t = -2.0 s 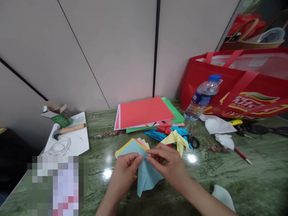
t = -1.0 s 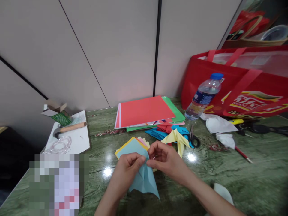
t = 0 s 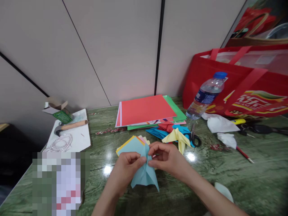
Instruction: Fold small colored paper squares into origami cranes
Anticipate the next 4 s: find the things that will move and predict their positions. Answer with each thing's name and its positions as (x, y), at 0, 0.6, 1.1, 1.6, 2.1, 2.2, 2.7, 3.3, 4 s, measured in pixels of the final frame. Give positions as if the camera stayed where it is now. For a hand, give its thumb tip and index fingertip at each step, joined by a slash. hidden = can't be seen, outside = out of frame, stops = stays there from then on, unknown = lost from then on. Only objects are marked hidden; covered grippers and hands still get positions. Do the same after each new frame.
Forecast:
light blue folded origami paper: (146, 171) (146, 172) (146, 173) (147, 174) (148, 176) (149, 176) (149, 177) (150, 175) (149, 174)
left hand: (149, 156)/(143, 169) (151, 160)/(144, 170) (152, 162)/(143, 171) (151, 167)/(147, 174) (151, 168)/(145, 176) (151, 169)/(146, 176) (152, 170)/(146, 174) (152, 168)/(148, 172) (152, 158)/(148, 171)
right hand: (148, 165)/(150, 157) (147, 167)/(148, 157) (147, 168)/(149, 159) (149, 154)/(147, 151) (149, 158)/(148, 154) (149, 158)/(148, 155) (148, 156)/(147, 156) (149, 153)/(148, 156) (149, 154)/(148, 154)

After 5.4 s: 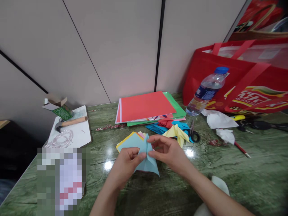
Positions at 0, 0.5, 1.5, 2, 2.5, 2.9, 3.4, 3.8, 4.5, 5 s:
light blue folded origami paper: (148, 159) (147, 160) (147, 160) (147, 162) (149, 162) (151, 162) (151, 165) (151, 165) stops
left hand: (151, 152)/(143, 164) (150, 151)/(146, 163) (151, 154)/(140, 164) (150, 154)/(141, 164) (149, 156)/(141, 165) (150, 158)/(140, 166) (152, 161)/(143, 168) (150, 161)/(140, 167) stops
right hand: (149, 153)/(148, 143) (147, 156)/(147, 143) (146, 161)/(150, 144) (146, 161)/(149, 143) (147, 154)/(151, 155) (149, 150)/(153, 150) (154, 143)/(151, 144) (152, 142)/(150, 144) (151, 148)/(153, 142) (151, 149)/(153, 141)

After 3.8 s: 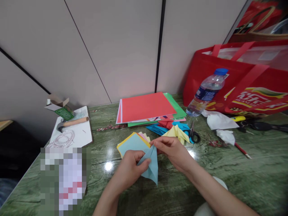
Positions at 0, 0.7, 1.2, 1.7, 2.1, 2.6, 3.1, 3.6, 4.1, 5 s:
light blue folded origami paper: (151, 164) (150, 162) (150, 162) (151, 164) (151, 164) (151, 166) (151, 166) (151, 165) (152, 176) (130, 156)
left hand: (150, 160)/(141, 167) (150, 159)/(140, 166) (149, 158)/(140, 166) (150, 160)/(142, 167) (150, 160)/(141, 166) (152, 161)/(142, 166) (153, 160)/(142, 166) (154, 158)/(143, 165) (147, 148)/(148, 156) (122, 136)/(122, 144)
right hand: (153, 142)/(151, 144) (152, 148)/(154, 142) (151, 149)/(154, 141) (151, 149)/(151, 144) (149, 147)/(152, 147) (149, 147)/(153, 149) (151, 145)/(152, 149) (149, 147)/(151, 146) (145, 157)/(151, 152) (148, 150)/(150, 148)

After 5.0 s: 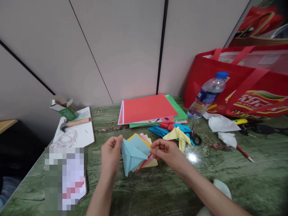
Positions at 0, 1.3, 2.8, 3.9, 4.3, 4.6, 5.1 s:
light blue folded origami paper: (131, 156) (149, 159) (146, 156) (147, 153) (143, 152) (143, 154) (144, 156)
left hand: (124, 137)/(124, 144) (147, 147)/(143, 155) (146, 148)/(139, 144) (147, 148)/(147, 150) (147, 151)/(151, 148) (150, 152)/(151, 151) (151, 153)/(155, 153)
right hand: (149, 150)/(151, 149) (153, 142)/(151, 142) (149, 151)/(152, 148) (150, 151)/(150, 149) (150, 154)/(149, 150) (151, 155)/(148, 153) (153, 156)/(147, 154)

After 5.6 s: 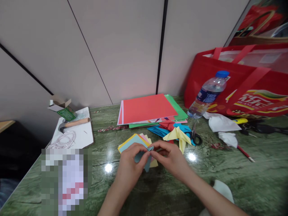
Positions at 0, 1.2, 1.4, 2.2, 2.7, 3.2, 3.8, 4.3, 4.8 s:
light blue folded origami paper: (147, 157) (149, 161) (148, 161) (145, 155) (145, 151) (147, 149) (145, 151) (147, 148) (148, 147)
left hand: (149, 153)/(151, 156) (152, 153)/(149, 159) (152, 154)/(149, 155) (149, 152)/(147, 153) (152, 153)/(151, 154) (154, 158)/(151, 153) (147, 146)/(152, 153) (155, 155)/(155, 153) (156, 155)/(154, 154)
right hand: (151, 152)/(149, 152) (151, 156)/(148, 147) (150, 154)/(148, 150) (149, 159)/(148, 154) (149, 155)/(153, 153) (150, 151)/(156, 150) (153, 150)/(148, 147) (152, 149)/(149, 146) (152, 151)/(151, 145)

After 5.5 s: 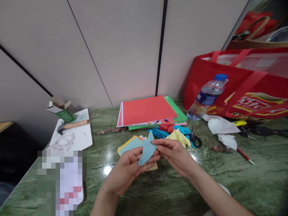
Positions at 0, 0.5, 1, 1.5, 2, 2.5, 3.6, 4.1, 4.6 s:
light blue folded origami paper: (147, 150) (147, 154) (148, 158) (147, 159) (142, 160) (144, 159) (145, 155) (146, 162) (150, 173)
left hand: (150, 165)/(155, 149) (149, 157)/(152, 152) (149, 154)/(148, 154) (145, 151)/(144, 145) (141, 151)/(137, 140) (151, 154)/(151, 148) (147, 154)/(148, 156) (143, 153)/(141, 150) (148, 157)/(148, 153)
right hand: (156, 146)/(153, 143) (155, 148)/(153, 150) (150, 165)/(144, 150) (154, 146)/(151, 143) (156, 157)/(144, 152) (151, 154)/(151, 149) (153, 156)/(151, 142) (151, 158)/(151, 149) (151, 159)/(152, 156)

